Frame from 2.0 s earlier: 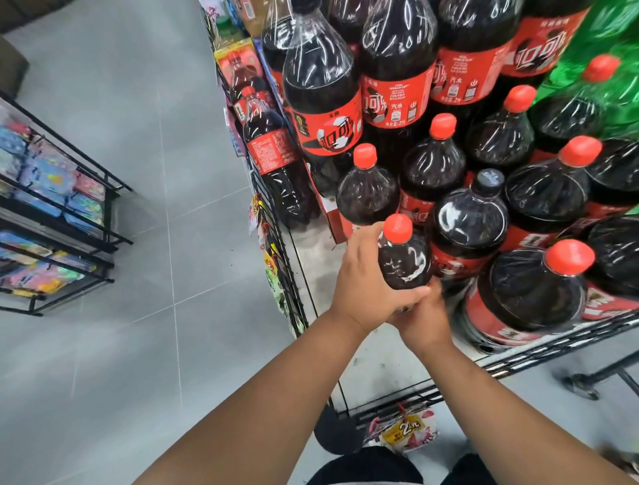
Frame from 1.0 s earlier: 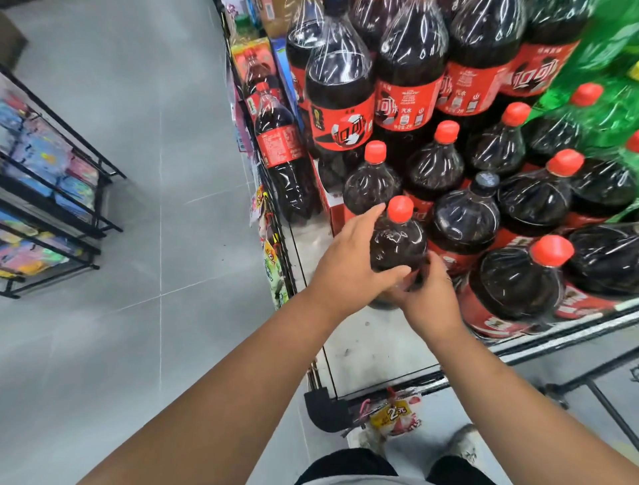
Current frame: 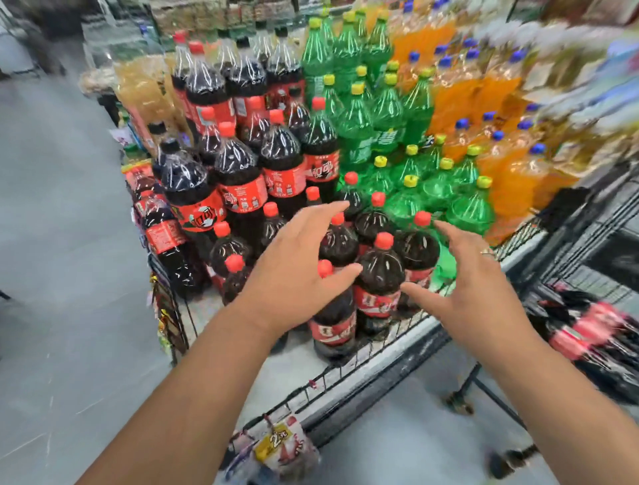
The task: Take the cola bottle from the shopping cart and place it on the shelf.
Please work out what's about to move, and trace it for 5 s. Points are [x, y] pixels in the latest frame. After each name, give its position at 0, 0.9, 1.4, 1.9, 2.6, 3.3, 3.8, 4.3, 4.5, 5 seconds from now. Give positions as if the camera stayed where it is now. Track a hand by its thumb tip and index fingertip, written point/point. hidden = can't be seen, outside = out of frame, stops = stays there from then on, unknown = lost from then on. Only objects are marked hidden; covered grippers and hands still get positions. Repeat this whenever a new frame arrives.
large cola bottle with red cap: [586, 356] [586, 356] [586, 356] [586, 356] [584, 351] [571, 356] [570, 356] [602, 324] [621, 306] outside
left hand: [355, 267]/[346, 204] outside outside [634, 311]/[619, 288] [568, 330]/[533, 325] [570, 323]/[530, 324] [567, 327]/[535, 320] [627, 301]/[582, 285] outside/[597, 266] outside
right hand: [403, 289]/[432, 224] outside outside outside [582, 357]/[594, 345] [568, 353]/[576, 345] [566, 350]/[578, 344] [589, 325]/[616, 323] [610, 305]/outside outside

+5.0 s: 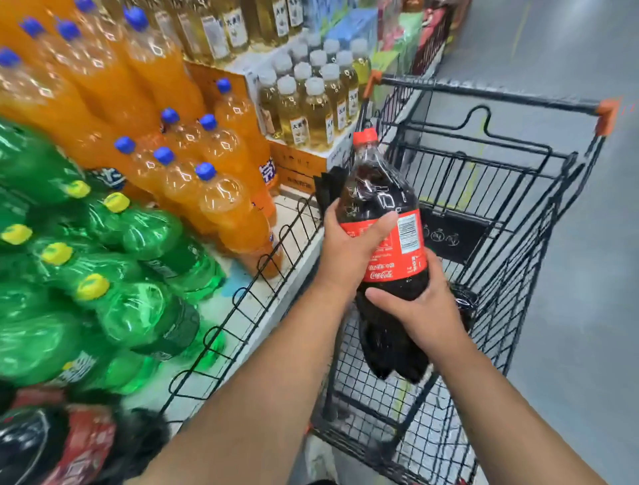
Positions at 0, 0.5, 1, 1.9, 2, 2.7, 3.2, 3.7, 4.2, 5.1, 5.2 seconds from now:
large cola bottle with red cap: [387, 260] [333, 280] outside hidden hidden hidden outside outside outside outside outside
left hand: [398, 226]/[359, 205] [331, 217]/[253, 194] unknown
right hand: [362, 298]/[405, 247] [312, 356]/[344, 242] outside unknown

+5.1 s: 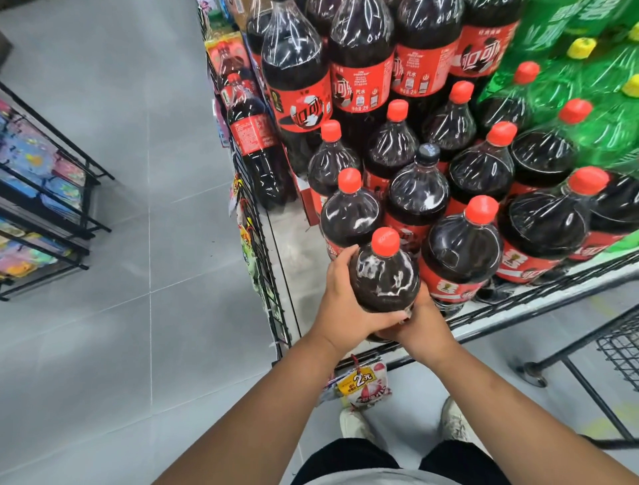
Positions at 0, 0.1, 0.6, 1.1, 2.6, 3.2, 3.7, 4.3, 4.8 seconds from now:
left hand: [406, 320]/[357, 250] [406, 320]/[357, 250] [416, 317]/[382, 228] [601, 372]/[603, 255] outside outside outside outside outside
right hand: [372, 332]/[393, 277] [378, 331]/[395, 279] [412, 327]/[425, 265] [629, 379]/outside outside outside outside outside outside

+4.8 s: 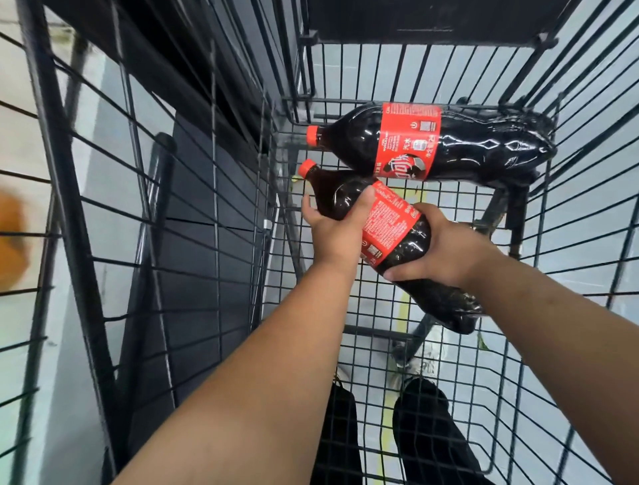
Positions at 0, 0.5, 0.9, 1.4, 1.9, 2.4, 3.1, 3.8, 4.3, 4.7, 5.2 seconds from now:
large cola bottle with red cap: [397, 240] [389, 261] [389, 245] [436, 228] hidden hidden hidden hidden hidden hidden hidden
left hand: [372, 196]/[318, 196] [370, 203]/[320, 202] [407, 177]/[330, 127] unknown
right hand: [384, 277]/[412, 202] [369, 300]/[401, 229] [351, 319]/[410, 230] unknown

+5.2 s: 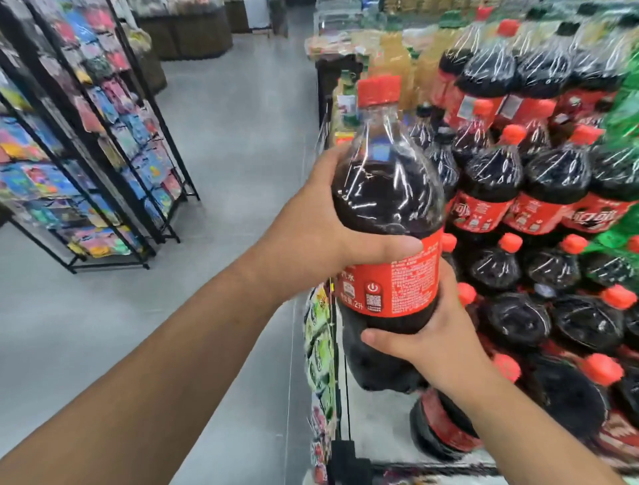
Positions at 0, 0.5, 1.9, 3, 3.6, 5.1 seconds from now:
large cola bottle with red cap: [387, 250] [401, 293] [390, 345] [375, 354] [375, 354] hidden
left hand: [411, 262]/[370, 153] [403, 316]/[398, 222] [382, 362]/[387, 291] [418, 292]/[427, 250] outside unknown
right hand: [365, 347]/[407, 252] [361, 350]/[407, 293] [358, 376]/[394, 339] [382, 358]/[403, 329] outside unknown

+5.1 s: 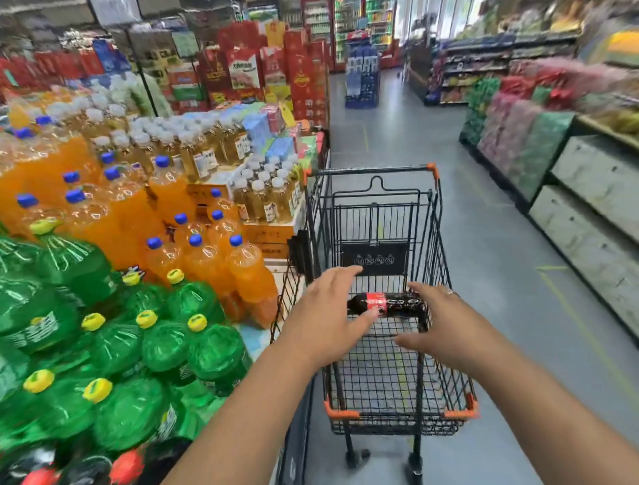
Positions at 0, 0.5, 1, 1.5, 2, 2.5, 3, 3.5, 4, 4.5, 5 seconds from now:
large cola bottle with red cap: [386, 304] [386, 304] [386, 304] [384, 302] [387, 310] [386, 317] [387, 323] [384, 304] [370, 262] [330, 265] [197, 409]
left hand: [376, 307]/[361, 259] [386, 286]/[369, 260] [394, 285]/[377, 277] [374, 295]/[362, 295] [362, 297]/[364, 312] [365, 298]/[357, 313] [367, 296]/[356, 305] [373, 267]/[358, 266] [370, 220]/[344, 219] [340, 207]/[283, 210] [162, 355]/outside
right hand: [390, 337]/[408, 274] [407, 305]/[410, 265] [412, 295]/[409, 269] [393, 308]/[390, 290] [386, 316]/[384, 292] [385, 320]/[379, 296] [379, 322]/[382, 302] [373, 303]/[385, 283] [373, 270]/[378, 243] [356, 297]/[338, 246] outside/[196, 384]

